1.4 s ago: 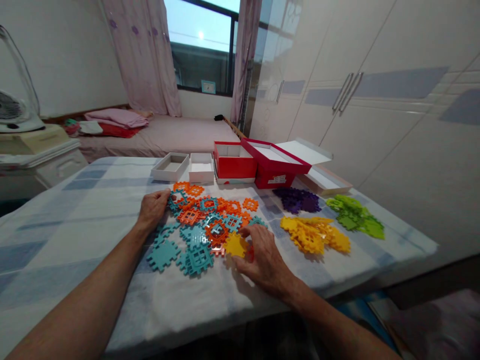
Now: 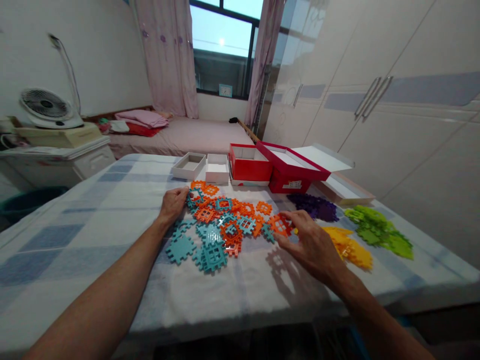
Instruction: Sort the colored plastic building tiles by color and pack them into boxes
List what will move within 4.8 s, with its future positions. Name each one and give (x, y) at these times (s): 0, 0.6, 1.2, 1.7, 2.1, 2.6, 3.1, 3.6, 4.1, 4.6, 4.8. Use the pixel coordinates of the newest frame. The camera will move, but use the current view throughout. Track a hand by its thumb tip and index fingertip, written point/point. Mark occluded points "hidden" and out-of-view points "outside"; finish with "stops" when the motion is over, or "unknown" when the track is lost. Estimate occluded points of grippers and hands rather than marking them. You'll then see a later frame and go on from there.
orange plastic tile: (281, 225) (262, 207) (262, 207) hidden hidden hidden hidden hidden hidden hidden hidden
teal plastic tile: (268, 232) (270, 230) (251, 256) stops
orange plastic tile: (257, 226) (257, 226) (256, 221) (253, 216) (253, 217) (254, 217) (256, 218) (256, 218) hidden hidden hidden
teal plastic tile: (246, 225) (246, 225) (246, 225) (244, 217) (237, 211) (238, 212) (254, 202) (262, 253) stops
orange plastic tile: (231, 232) (231, 232) (231, 232) (231, 232) (231, 232) (231, 232) (231, 232) (231, 232) (233, 235) (241, 224) (242, 224)
orange plastic tile: (233, 246) (233, 246) (233, 246) (233, 246) (233, 246) (233, 246) (233, 246) (233, 246) (234, 241) (244, 231) (244, 229)
right hand: (275, 233)/(276, 218) (270, 237)/(269, 224) (255, 229)/(251, 218) (251, 221)/(243, 208) (253, 208)/(247, 201) (240, 208)/(241, 211) (258, 202)/(256, 194) (252, 233)/(250, 224) (236, 246)/(231, 228) (249, 233)/(239, 221) (250, 229)/(241, 226)

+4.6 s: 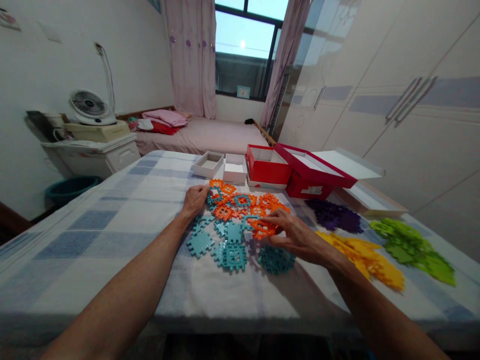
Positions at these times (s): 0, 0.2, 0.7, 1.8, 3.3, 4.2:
orange plastic tile: (259, 226) (261, 226) (283, 199) hidden hidden hidden
left hand: (210, 185)/(212, 196) (210, 185)/(212, 196) (210, 185)/(212, 196) (210, 185)/(212, 196) (231, 219)/(224, 214) (240, 193)/(237, 189)
right hand: (268, 235)/(258, 222) (269, 232)/(259, 228) (283, 208)/(281, 198) (244, 207)/(241, 195) (284, 210)/(278, 207) (288, 209)/(281, 206)

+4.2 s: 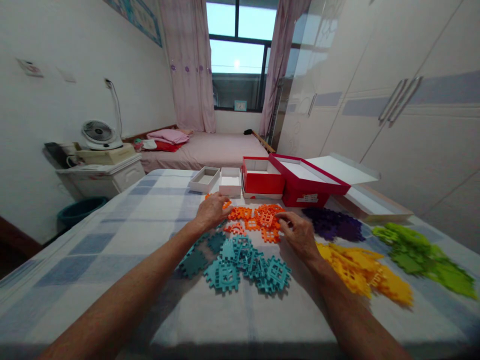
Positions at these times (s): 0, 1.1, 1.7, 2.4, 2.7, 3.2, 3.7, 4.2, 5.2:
bunch of orange tiles: (240, 214) (240, 214) (232, 211) (251, 197) (273, 202) (278, 207) hidden hidden hidden
bunch of orange tiles: (223, 203) (218, 201) (218, 200) (224, 203) (226, 203) (222, 198) (226, 193) (249, 212) hidden
bunch of teal tiles: (225, 261) (225, 261) (225, 261) (225, 261) (225, 261) (225, 261) (225, 261) (225, 261) (242, 268)
left hand: (233, 207)/(231, 203) (216, 213)/(216, 213) (221, 200)/(210, 200) (228, 206)/(218, 201) (230, 204)/(220, 201) (224, 197)/(222, 193) (226, 199)/(231, 191) (247, 198)/(249, 189) (255, 244)/(256, 232)
right hand: (281, 220)/(275, 217) (257, 212)/(254, 214) (231, 212)/(241, 208) (254, 205)/(253, 198) (276, 202)/(278, 193) (270, 227)/(267, 231) (269, 226)/(263, 223) stops

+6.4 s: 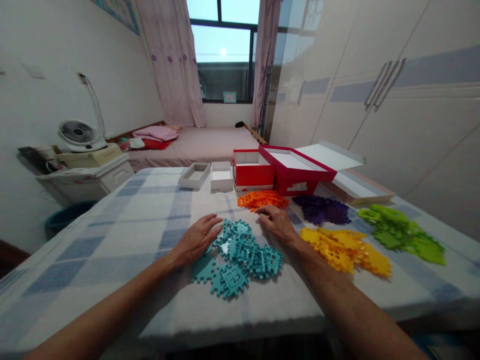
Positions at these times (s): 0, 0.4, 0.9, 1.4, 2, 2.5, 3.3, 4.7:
bunch of teal tiles: (231, 256) (225, 266) (230, 242) (233, 255) stops
left hand: (221, 225)/(225, 220) (216, 204)/(221, 206) (206, 204)/(210, 209) (203, 203)/(207, 211) stops
right hand: (262, 216)/(255, 214) (218, 261)/(215, 234) (208, 271)/(208, 252) (293, 256)/(287, 249) (283, 260)/(277, 254) (282, 261)/(276, 255) (282, 262)/(275, 255) (302, 269)/(293, 259)

